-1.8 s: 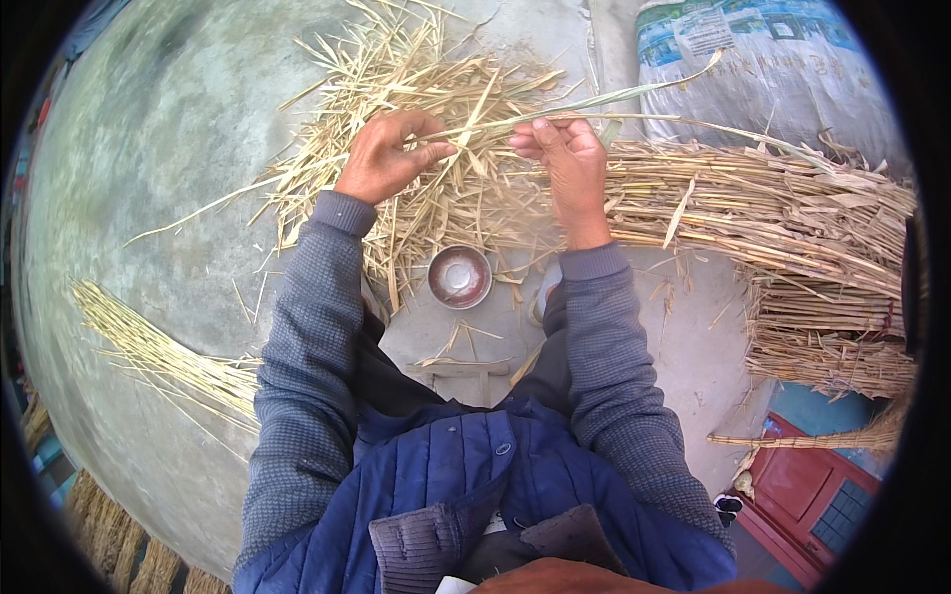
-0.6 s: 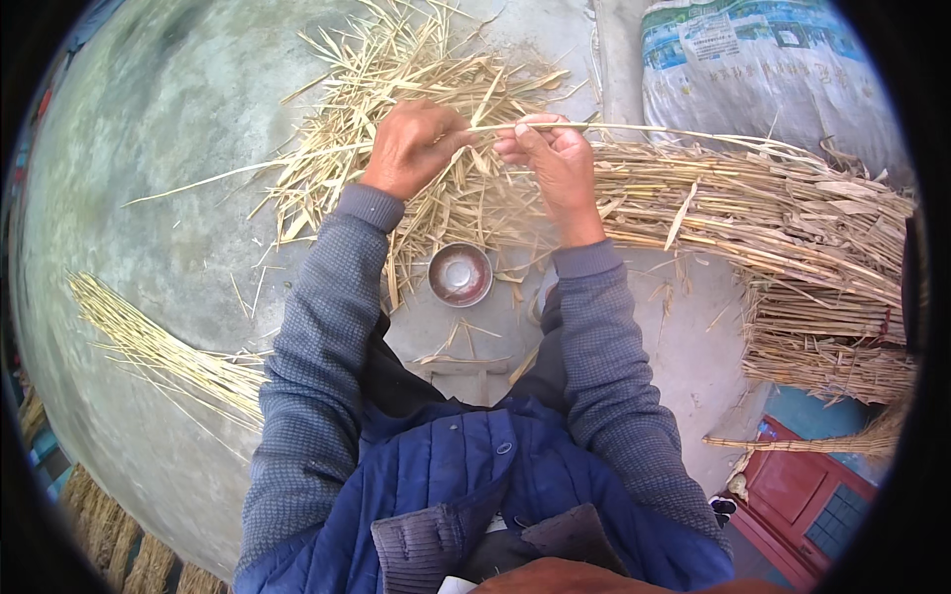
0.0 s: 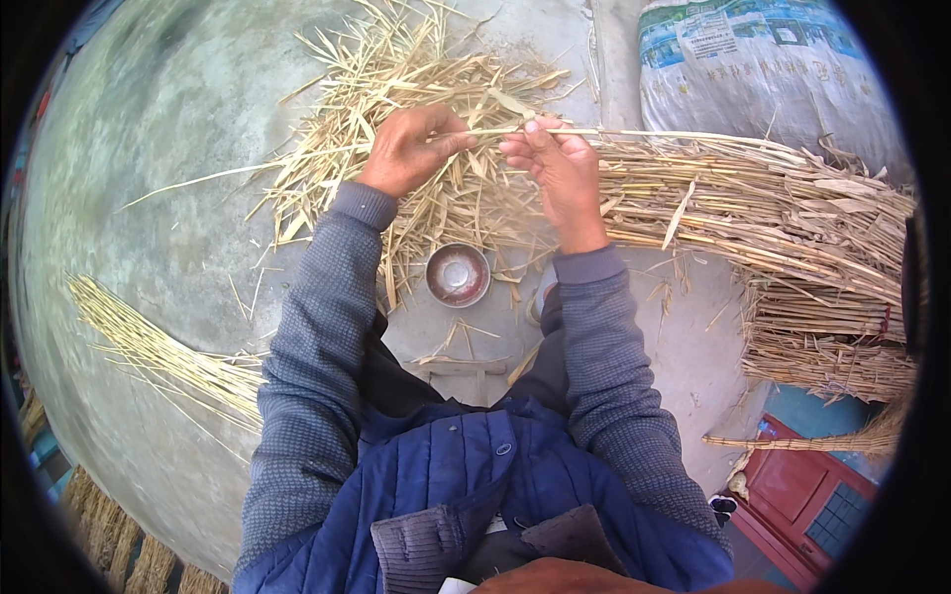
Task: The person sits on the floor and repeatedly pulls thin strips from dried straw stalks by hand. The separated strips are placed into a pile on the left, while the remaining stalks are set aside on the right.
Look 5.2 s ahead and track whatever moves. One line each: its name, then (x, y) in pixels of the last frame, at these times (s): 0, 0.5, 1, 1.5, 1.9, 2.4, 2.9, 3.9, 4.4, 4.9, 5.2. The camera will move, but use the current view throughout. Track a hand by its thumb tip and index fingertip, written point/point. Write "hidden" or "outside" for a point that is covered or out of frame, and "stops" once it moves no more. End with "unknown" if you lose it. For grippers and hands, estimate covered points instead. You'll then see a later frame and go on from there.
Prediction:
long dried straw stalk: (484, 132) (483, 144) (474, 123) (483, 133) (472, 136) (475, 149) (281, 207) (200, 370) hidden hidden hidden
long dried straw stalk with leaves: hidden hidden hidden hidden hidden hidden hidden hidden (667, 169) (684, 151) (652, 134)
left hand: (469, 144)/(455, 136) (379, 85)/(368, 81) (446, 132)/(434, 126) (465, 127)/(453, 123) (418, 132)/(402, 117) (446, 161)/(431, 156) (365, 190)/(353, 183) (228, 375)/(218, 365) (427, 244)/(425, 231) (453, 293)/(451, 294) (489, 239)/(482, 234)
right hand: (535, 124)/(528, 121) (538, 130)/(532, 133) (545, 118)/(533, 119) (525, 125)/(513, 128) (536, 122)/(530, 126) (507, 139)/(512, 135) (522, 158)/(525, 137) (648, 145)/(651, 141) (668, 159)/(671, 164) (714, 143)/(714, 148) (692, 128)/(691, 129)

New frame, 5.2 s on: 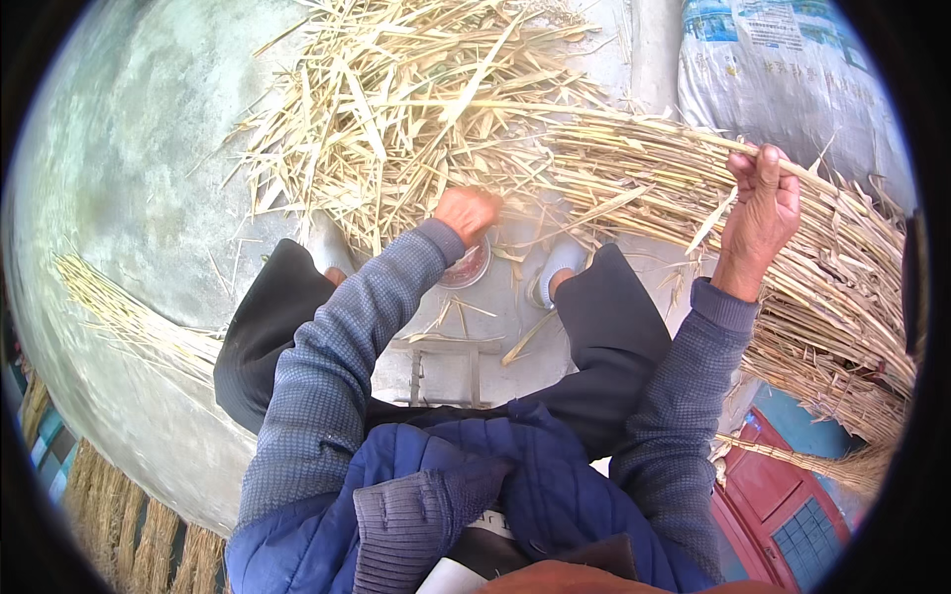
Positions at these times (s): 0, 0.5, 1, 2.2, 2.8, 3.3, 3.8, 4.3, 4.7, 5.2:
long dried straw stalk with leaves: (716, 140) (777, 171) (757, 174) (718, 138) (720, 128) (712, 119) (711, 111) (693, 124) (662, 105) (656, 122)
left hand: (492, 219)/(485, 213) (453, 160)/(447, 134) (417, 97)/(414, 84) (428, 133)/(423, 106) (494, 119)/(478, 96) (414, 119)/(400, 109) (440, 101)/(433, 94) (462, 100)/(439, 65) (361, 112)/(345, 101) (485, 128)/(473, 108)
right hand: (769, 151)/(764, 147) (780, 172)/(762, 152) (774, 171)/(762, 157) (759, 145)/(747, 129) (599, 105)/(589, 90) (700, 120)/(693, 93) (695, 97)/(673, 87) (593, 101)/(585, 97) (677, 107)/(665, 95) (605, 119)/(596, 107)

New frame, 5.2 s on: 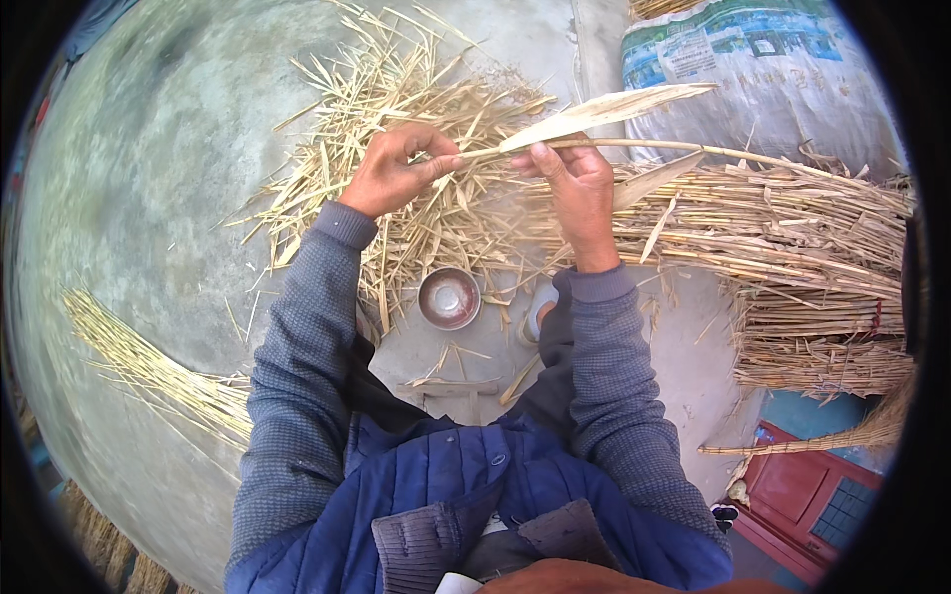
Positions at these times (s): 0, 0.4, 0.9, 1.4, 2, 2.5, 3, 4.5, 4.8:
long dried straw stalk with leaves: (565, 144) (564, 146) (550, 142) (545, 144) (550, 134) (537, 150) (536, 145) (513, 143) (514, 148)
left hand: (463, 166)/(455, 156) (462, 156)/(459, 152) (424, 150)/(420, 147) (377, 126)/(354, 104) (405, 171)/(394, 164) (475, 162)/(469, 158) (446, 177)/(438, 161) (454, 157)/(445, 151) (376, 103)/(371, 103)
right hand: (530, 147)/(526, 143) (533, 143)/(529, 141) (556, 136)/(551, 132) (526, 141)/(524, 141) (555, 132)/(553, 123) (514, 150)/(508, 146) (532, 137)/(533, 140) (528, 136)/(527, 132) (542, 141)/(540, 139)

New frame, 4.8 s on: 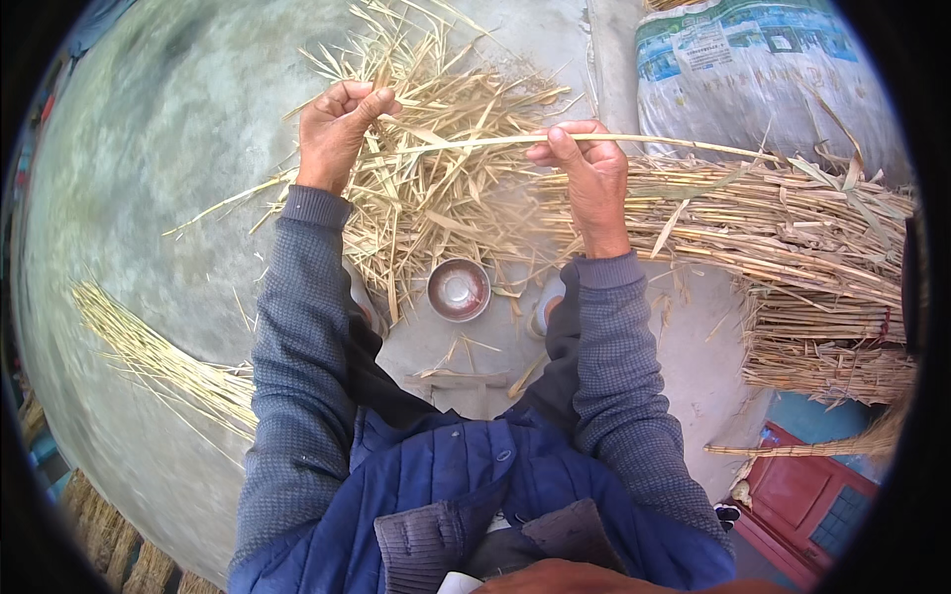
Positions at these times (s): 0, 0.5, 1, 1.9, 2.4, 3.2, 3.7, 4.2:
long dried straw stalk with leaves: (526, 140) (526, 134) (517, 131) (524, 139) (513, 127) (508, 128) (495, 134) (500, 141)
left hand: (382, 93)/(378, 93) (467, 147)/(455, 128) (469, 146)/(459, 125) (397, 94)/(392, 89) (436, 146)/(429, 133) (443, 137)/(433, 134) (444, 148)/(433, 140) (451, 153)/(440, 138)
right hand: (555, 133)/(553, 131) (510, 129)/(510, 130) (537, 124)/(532, 123) (550, 127)/(546, 129) (553, 114)/(546, 123) (548, 111)/(540, 115) (528, 130)/(526, 138) (520, 156)/(528, 166)

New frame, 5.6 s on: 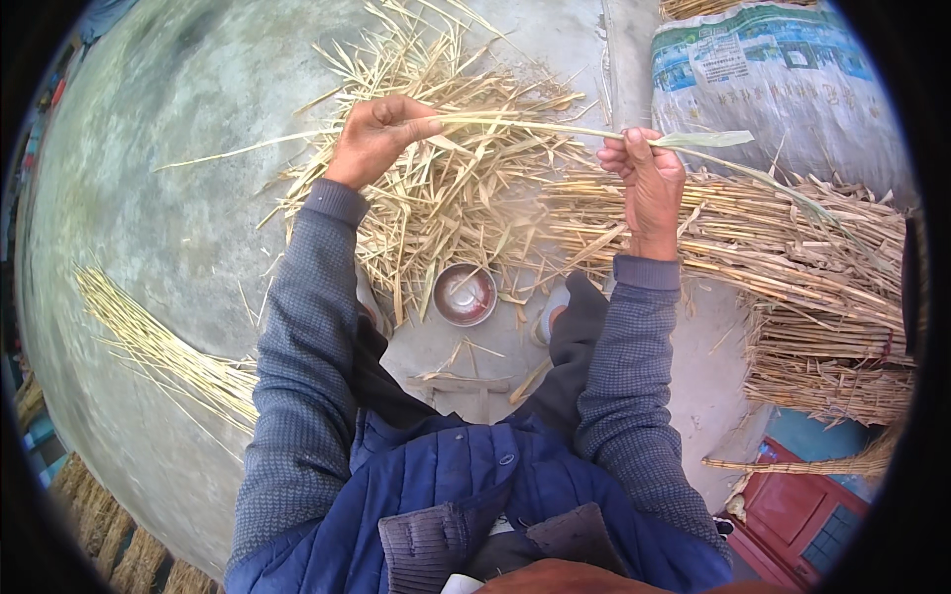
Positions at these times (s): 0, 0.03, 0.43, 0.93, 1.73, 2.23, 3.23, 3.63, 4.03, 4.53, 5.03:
long dried straw stalk with leaves: (514, 125) (515, 127) (510, 132) (496, 136) (505, 137) (485, 131) (492, 152) (489, 144) (484, 133) (488, 148) (477, 144)
left hand: (432, 122)/(430, 121) (427, 119)/(427, 120) (468, 147)/(454, 129) (471, 151)/(457, 141) (334, 75)/(327, 75) (434, 140)/(422, 135) (444, 106)/(441, 110) (488, 153)/(476, 133) (435, 144)/(422, 143) (476, 139)/(466, 130) (444, 118)/(427, 99)
right hand: (633, 133)/(625, 131) (633, 135)/(626, 132) (571, 133)/(564, 129) (559, 130)/(551, 129) (578, 131)/(573, 131) (557, 126)/(548, 130) (550, 144)/(537, 137) (529, 136)/(517, 130) (564, 132)/(558, 122) (545, 130)/(540, 134) (539, 135)/(537, 134)

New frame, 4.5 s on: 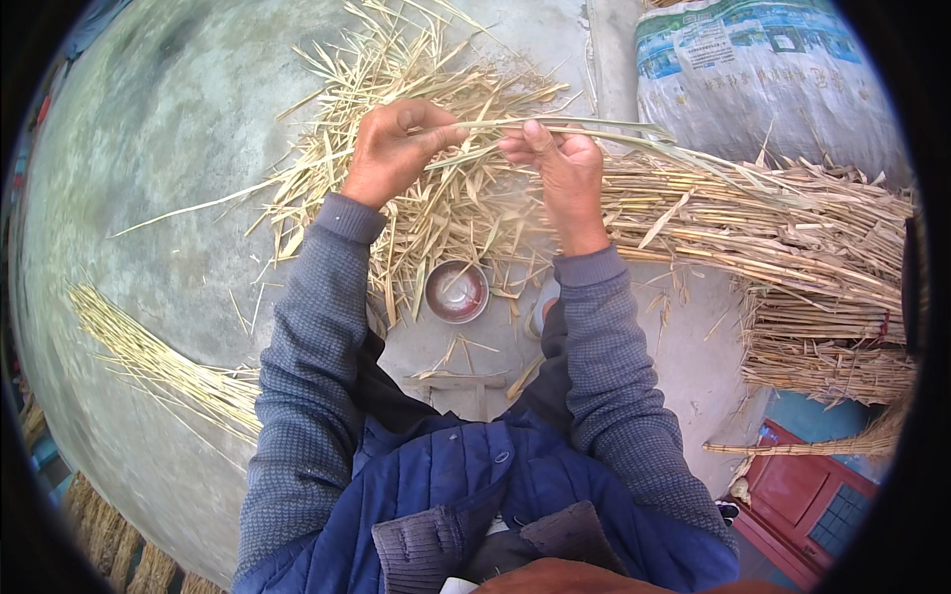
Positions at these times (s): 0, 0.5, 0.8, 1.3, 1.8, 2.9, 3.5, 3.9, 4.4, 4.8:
long dried straw stalk with leaves: (473, 143) (461, 140) (470, 133) (482, 145) (460, 145) (237, 251) (219, 381) (205, 380) hidden hidden
left hand: (460, 134)/(449, 126) (426, 115)/(408, 96) (441, 141)/(427, 137) (470, 149)/(463, 148) (384, 112)/(365, 106) (371, 193)/(362, 187) (247, 406)/(239, 397) (228, 371)/(218, 369) (445, 272)/(431, 256) (448, 298)/(443, 288)
right hand: (530, 122)/(525, 126) (524, 128)/(522, 127) (542, 119)/(535, 127) (518, 132)/(506, 141) (542, 127)/(532, 131) (537, 165)/(539, 156) (506, 202)/(505, 196) (517, 144)/(538, 126) (578, 223)/(585, 197) (596, 246)/(603, 211)

